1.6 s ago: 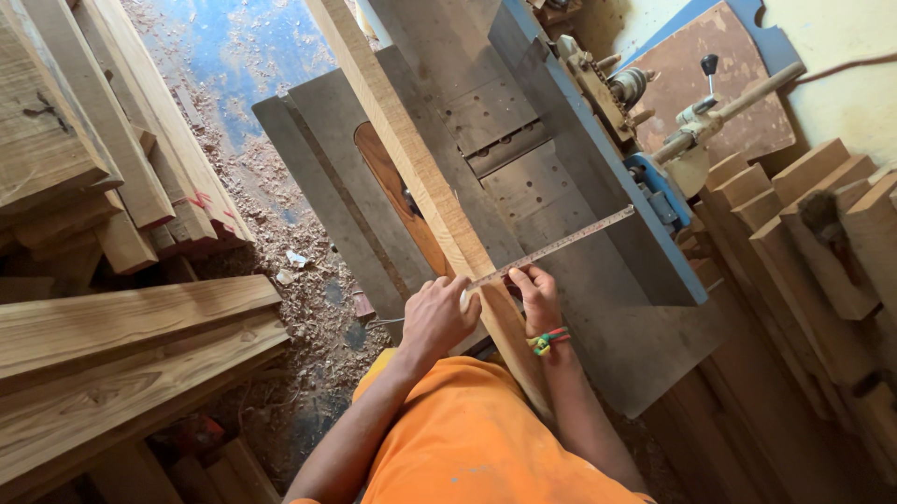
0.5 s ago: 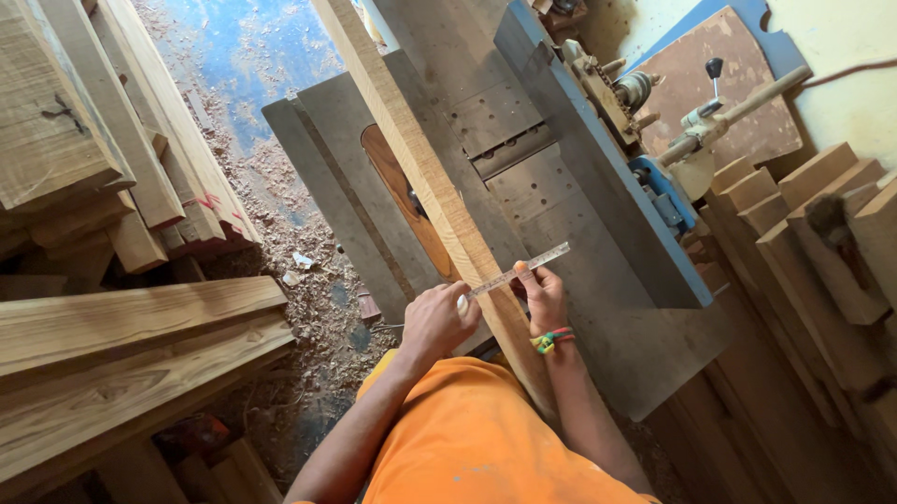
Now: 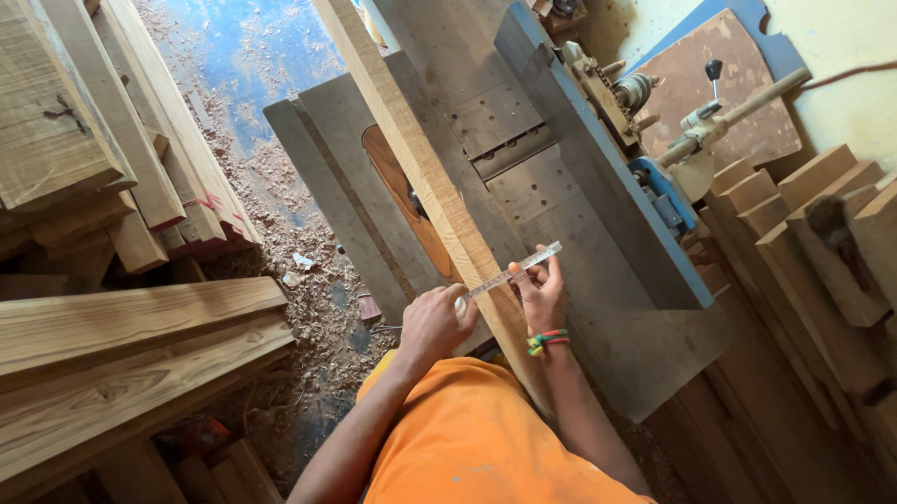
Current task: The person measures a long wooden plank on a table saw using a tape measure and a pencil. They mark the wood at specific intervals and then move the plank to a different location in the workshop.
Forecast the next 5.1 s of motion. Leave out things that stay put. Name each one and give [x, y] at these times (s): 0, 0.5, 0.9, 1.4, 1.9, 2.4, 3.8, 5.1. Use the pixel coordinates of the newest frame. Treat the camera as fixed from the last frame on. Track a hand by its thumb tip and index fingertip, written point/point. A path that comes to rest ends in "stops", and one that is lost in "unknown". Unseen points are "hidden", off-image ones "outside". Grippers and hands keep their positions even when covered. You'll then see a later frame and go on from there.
long wooden plank: [439, 197] [439, 197] [439, 197] [439, 197] [439, 197] [439, 197] [437, 201] [459, 217]
small blue tape measure: [461, 302] [459, 303] [457, 303] [467, 298] [482, 293] [488, 291] [443, 295] [456, 315]
left hand: [473, 302]/[464, 292] [473, 301]/[464, 292] [471, 300]/[461, 290] [478, 301]/[470, 287] [484, 302]/[485, 290] [491, 300]/[482, 303] [456, 284]/[455, 283] [471, 312]/[470, 306]
right hand: [512, 267]/[537, 246] [516, 264]/[534, 247] [500, 271]/[506, 268] [497, 272]/[506, 266] [501, 272]/[506, 268] [502, 274]/[503, 274] [482, 318]/[508, 268] [511, 299]/[527, 255]

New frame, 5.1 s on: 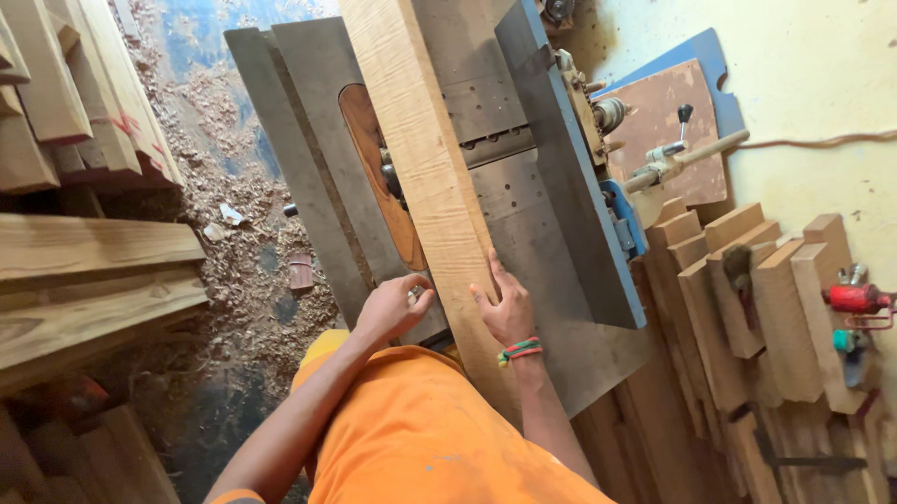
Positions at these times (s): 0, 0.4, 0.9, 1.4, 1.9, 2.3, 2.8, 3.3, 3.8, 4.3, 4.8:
small blue tape measure: [413, 297] [427, 313] hidden hidden hidden hidden hidden hidden hidden hidden hidden
left hand: [431, 296]/[428, 290] [453, 319]/[423, 281] [452, 315]/[424, 280] [451, 301]/[438, 284] [447, 291]/[443, 289] stops
right hand: [471, 287]/[493, 246] [476, 288]/[499, 252] [477, 287]/[500, 252] [485, 284]/[509, 250] [470, 294]/[504, 254] [469, 291]/[503, 255] [468, 292]/[503, 260] [466, 302]/[516, 266] [465, 299]/[509, 266] [466, 301]/[504, 276] [466, 302]/[505, 284]

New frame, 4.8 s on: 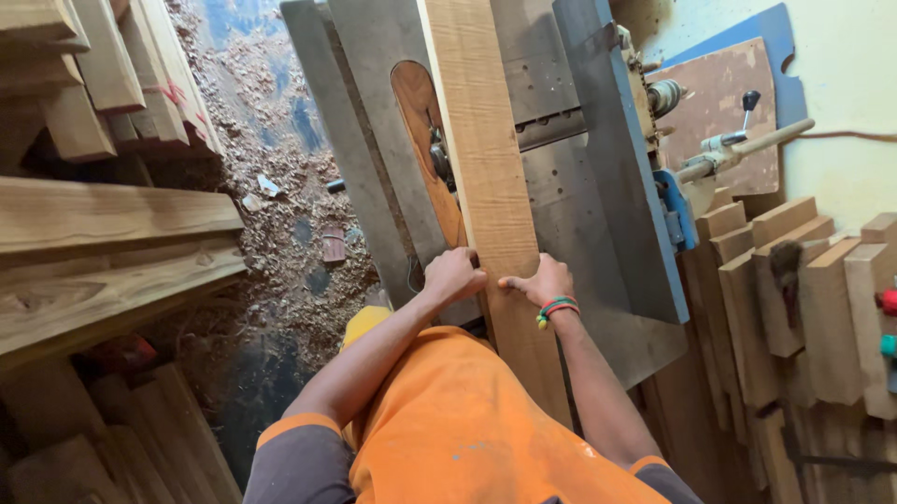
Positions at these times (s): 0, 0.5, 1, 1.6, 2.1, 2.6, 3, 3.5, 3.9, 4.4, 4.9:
long wooden plank: [488, 174] [495, 174] [529, 177] [511, 177] [492, 178] [500, 161] [481, 166] [478, 152] [479, 170] [474, 170] [480, 164]
small blue tape measure: hidden hidden hidden hidden [444, 278] [421, 259] [431, 246] [434, 252] [441, 254] [434, 266] [440, 281]
left hand: [481, 271]/[479, 264] [477, 268]/[475, 263] [476, 266]/[466, 266] [463, 267]/[454, 268] [454, 266]/[450, 275] [426, 236]/[427, 248] [442, 232]/[441, 243] [451, 245]/[445, 247] [458, 247]/[450, 250] [441, 258]/[443, 252] [436, 260]/[438, 253]
right hand: [500, 283]/[538, 268] [498, 282]/[534, 258] [489, 294]/[544, 249] [487, 291]/[531, 251] [479, 288]/[523, 247] [480, 292]/[520, 271] [471, 297]/[508, 272] [469, 287]/[505, 265] [469, 302]/[502, 279] [472, 280]/[500, 264] [435, 302]/[445, 258]

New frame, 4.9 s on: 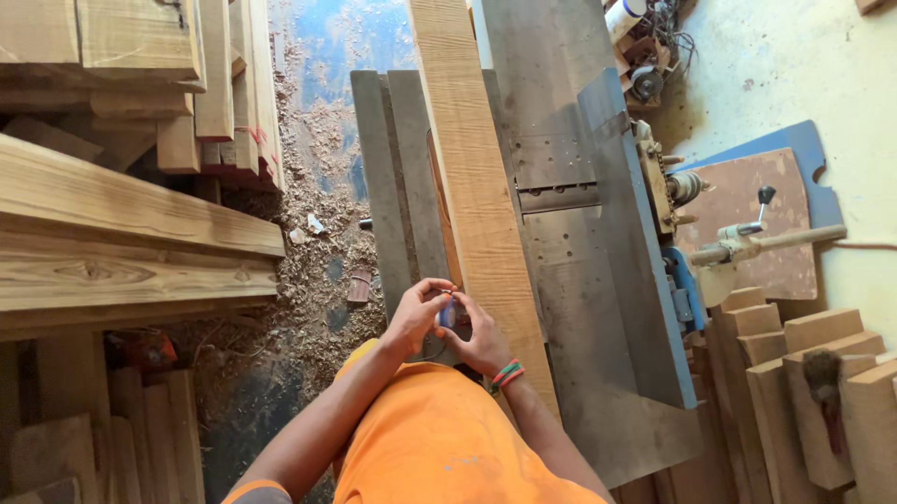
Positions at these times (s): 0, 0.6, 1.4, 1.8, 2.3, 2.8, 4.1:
small blue tape measure: [447, 314] [468, 316] [485, 323] [502, 317] [544, 295] stops
left hand: [447, 294]/[451, 289] [462, 301]/[466, 302] [474, 314]/[461, 321] [473, 307]/[465, 319] [483, 300]/[474, 307] [481, 301]/[477, 308] [473, 307]/[469, 318]
right hand: [437, 331]/[454, 292] [463, 320]/[466, 298] [469, 323]/[475, 303] [489, 321]/[496, 310] [534, 290]/[533, 286] [531, 286]/[533, 280] [537, 289]/[540, 288]

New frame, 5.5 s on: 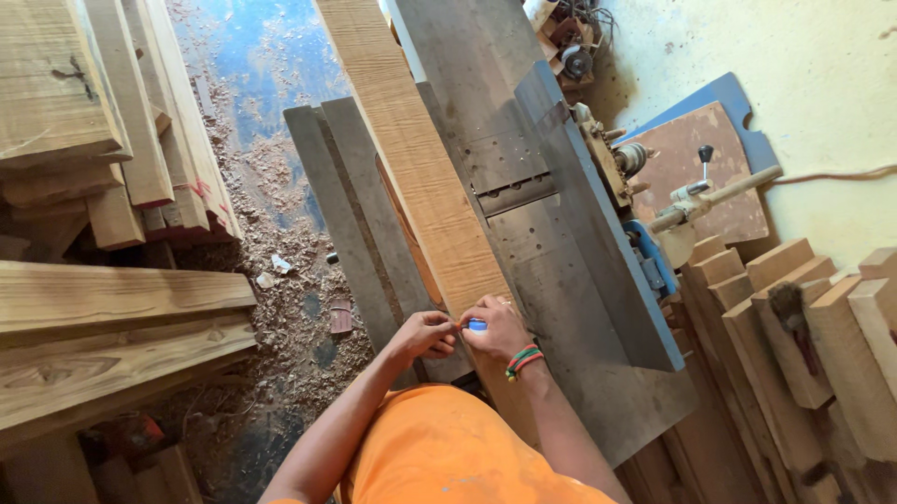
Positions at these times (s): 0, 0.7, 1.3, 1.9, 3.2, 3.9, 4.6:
small blue tape measure: [476, 325] [482, 323] [484, 330] [480, 331] [481, 330] [485, 335] [490, 338]

